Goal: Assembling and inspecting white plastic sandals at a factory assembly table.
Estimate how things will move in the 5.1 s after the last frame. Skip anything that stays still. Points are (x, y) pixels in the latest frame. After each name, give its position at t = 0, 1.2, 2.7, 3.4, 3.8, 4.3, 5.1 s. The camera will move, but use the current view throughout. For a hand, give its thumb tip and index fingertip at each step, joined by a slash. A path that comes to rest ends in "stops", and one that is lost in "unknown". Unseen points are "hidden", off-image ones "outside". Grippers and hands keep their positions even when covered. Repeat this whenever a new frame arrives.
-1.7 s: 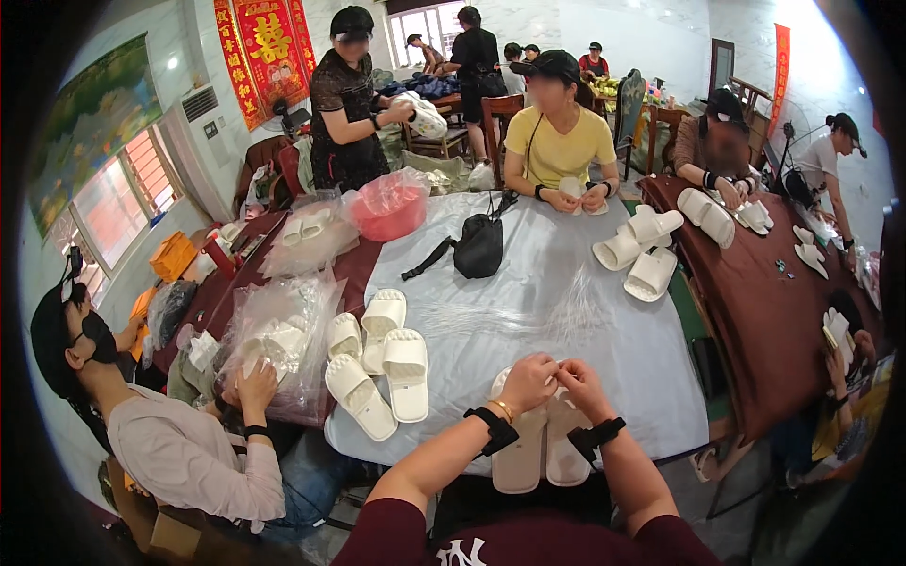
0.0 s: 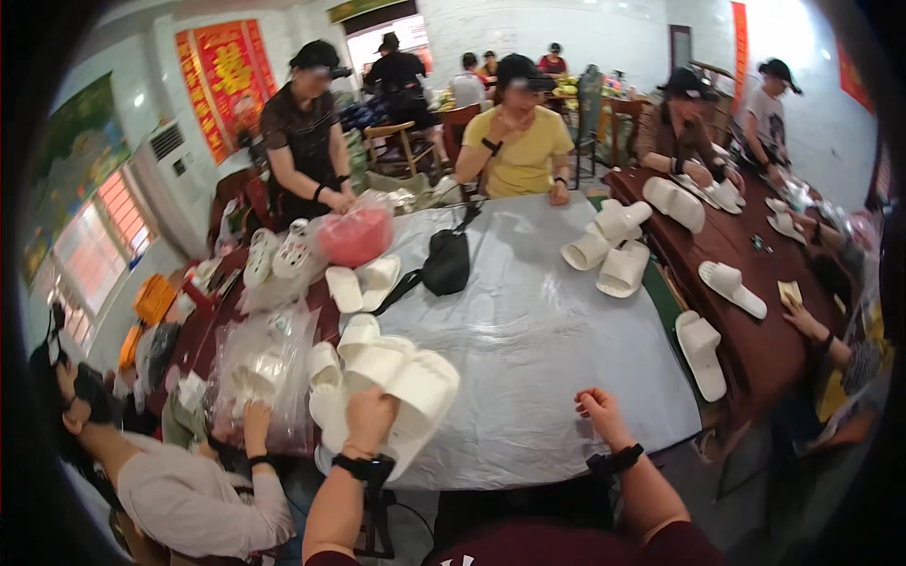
tied pair of white sandals: (401, 389) (332, 387) stops
white plastic sandal: (699, 354) (625, 337) (497, 427) (496, 429) (495, 430) (497, 436) (496, 425)
white plastic sandal: (732, 289) (732, 289) (625, 343) (540, 424) (540, 426) (541, 429) (542, 419)
left hand: (393, 398)/(389, 401) (437, 415)/(427, 397) (478, 424)/(470, 404) (472, 430)/(469, 409) (469, 426)/(466, 406) (506, 367)/(504, 368) (491, 440)/(483, 449)
right hand: (585, 394)/(578, 397) (622, 366)/(622, 346) (641, 364)/(644, 357) (570, 403)/(556, 388) (541, 369)/(533, 362) (528, 382)/(518, 368) (549, 347)/(535, 328)

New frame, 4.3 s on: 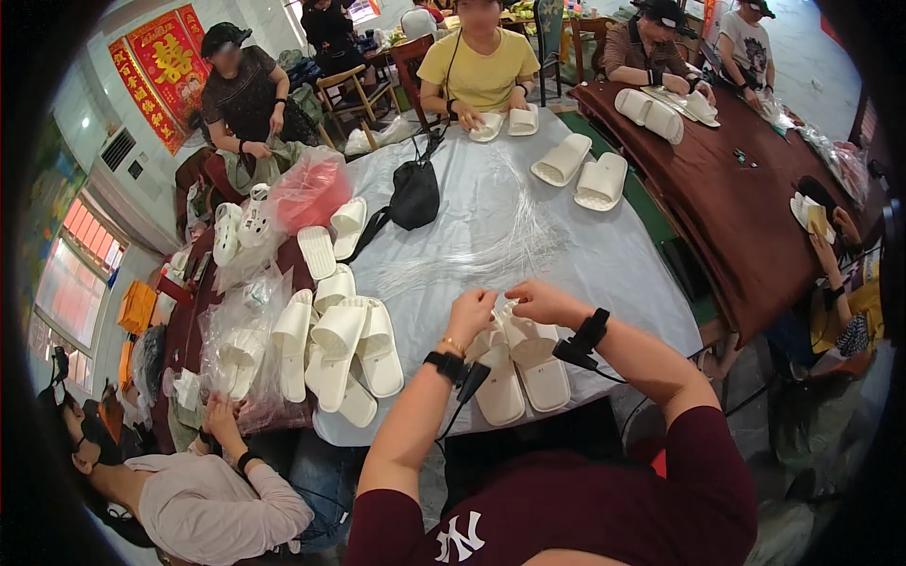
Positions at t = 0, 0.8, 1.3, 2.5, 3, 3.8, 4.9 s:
thin clear plastic tie: hidden hidden (523, 292) (473, 349) (479, 344) (469, 308) (519, 308)
left hand: (494, 296)/(492, 298) (487, 377)/(480, 388) (482, 428)/(479, 424) (472, 319)/(459, 330) (483, 315)/(476, 322) (467, 293)/(469, 302) (516, 305)/(516, 302)
right hand: (519, 310)/(507, 296) (537, 271)/(520, 252) (529, 305)/(520, 297) (476, 363)/(471, 370) (476, 358)/(470, 361) (540, 379)/(536, 384) (528, 362)/(525, 359)

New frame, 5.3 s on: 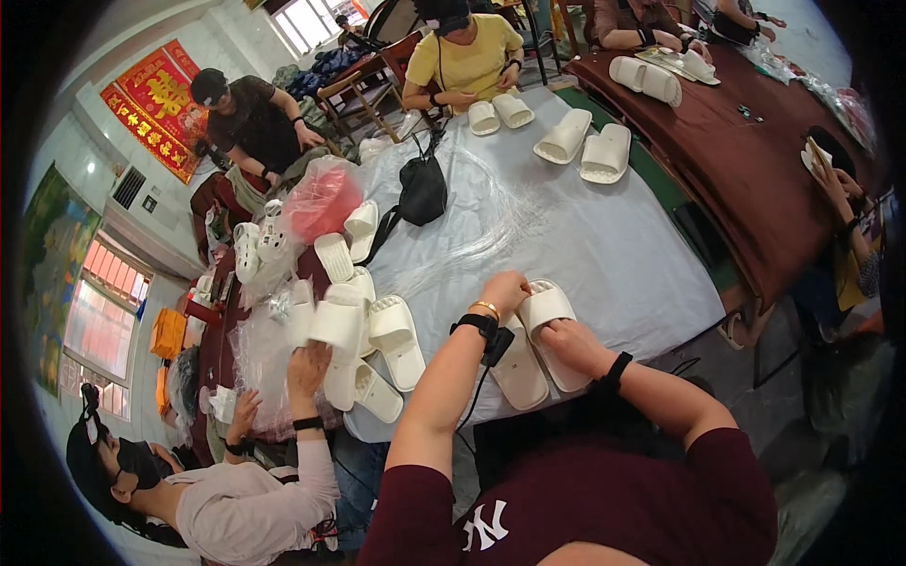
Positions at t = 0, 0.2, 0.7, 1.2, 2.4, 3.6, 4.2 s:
white plastic sandal: (553, 328) (554, 328) (558, 347) stops
right hand: (549, 342)/(547, 339) (548, 344)/(545, 340) (521, 297)/(519, 287) (526, 288)/(524, 288) (531, 289)/(528, 291) stops

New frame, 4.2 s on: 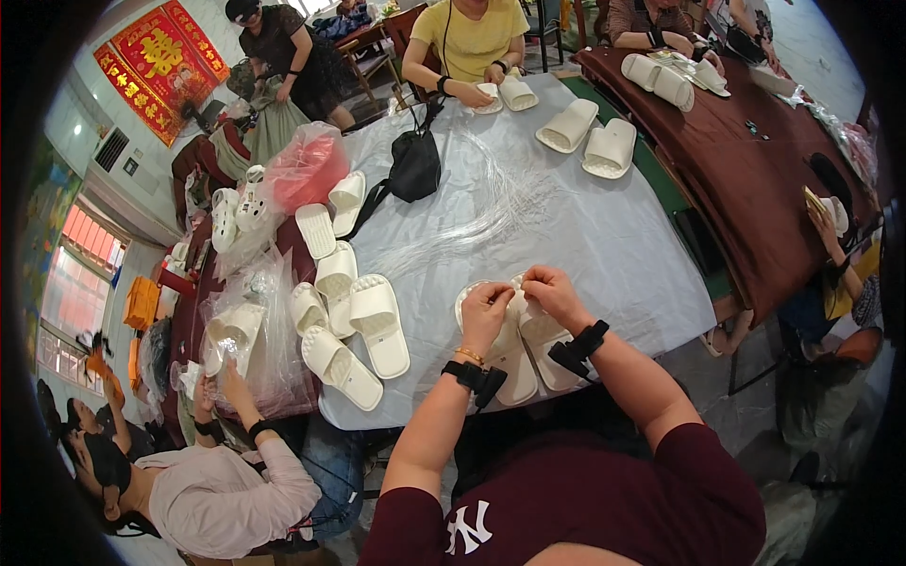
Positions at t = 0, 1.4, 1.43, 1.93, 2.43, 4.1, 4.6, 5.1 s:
white plastic sandal: (507, 355) (478, 377) (471, 381) (326, 315) (328, 350) stops
white plastic sandal: (548, 342) (523, 345) (516, 348) (365, 335) (376, 292) stops
thin clear plastic tie: (518, 284) (480, 297) (472, 299) hidden hidden hidden hidden hidden
left hand: (510, 293)/(509, 291) (479, 287)/(480, 286) (472, 289)/(472, 288) (266, 270)/(268, 273) (414, 325)/(409, 308) outside/(220, 551) (225, 486)/(204, 419) (395, 508)/(407, 472)
right hand: (526, 285)/(523, 289) (569, 264)/(562, 264) (575, 264)/(568, 264) (584, 274)/(576, 278) stops

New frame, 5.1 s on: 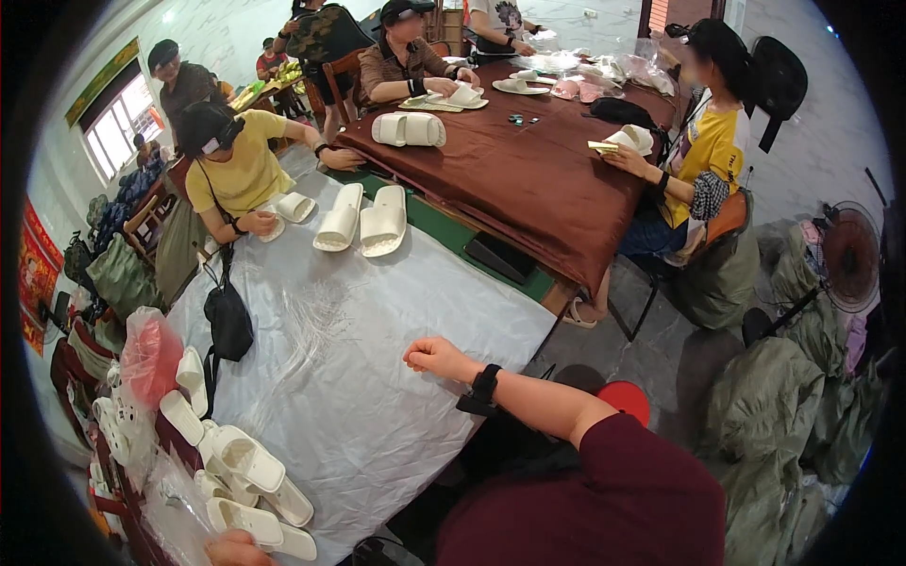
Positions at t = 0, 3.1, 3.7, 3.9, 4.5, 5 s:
right hand: (411, 356)/(406, 363) (415, 353)/(411, 358) (418, 351)/(413, 356) (414, 352)/(409, 357) (420, 346)/(415, 351) (510, 255)/(513, 238)

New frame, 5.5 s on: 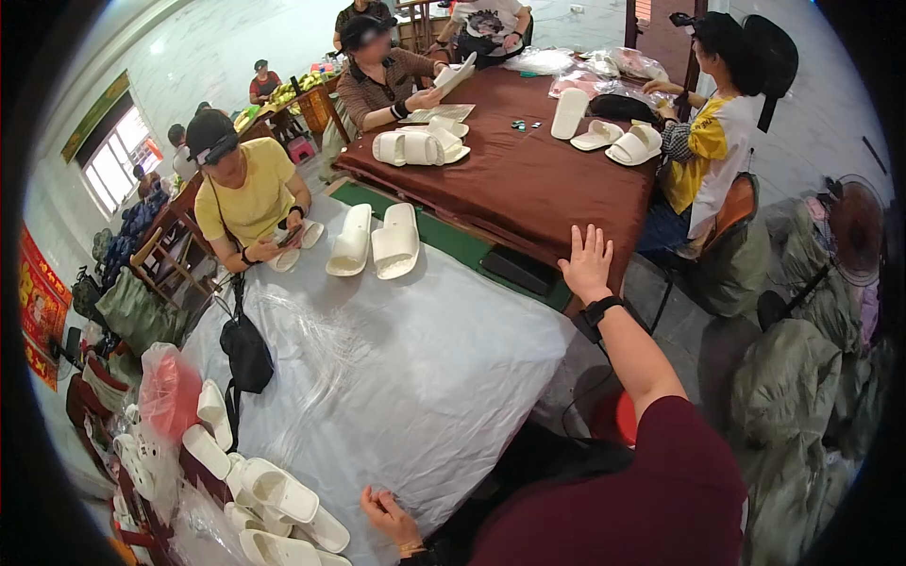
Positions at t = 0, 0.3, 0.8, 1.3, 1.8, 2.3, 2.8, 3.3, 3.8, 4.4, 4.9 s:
white plastic sandal: (634, 146) (634, 146) (634, 146) (634, 146) (634, 146) (634, 146) (634, 146) (634, 146) (634, 146) (561, 204) (530, 223)

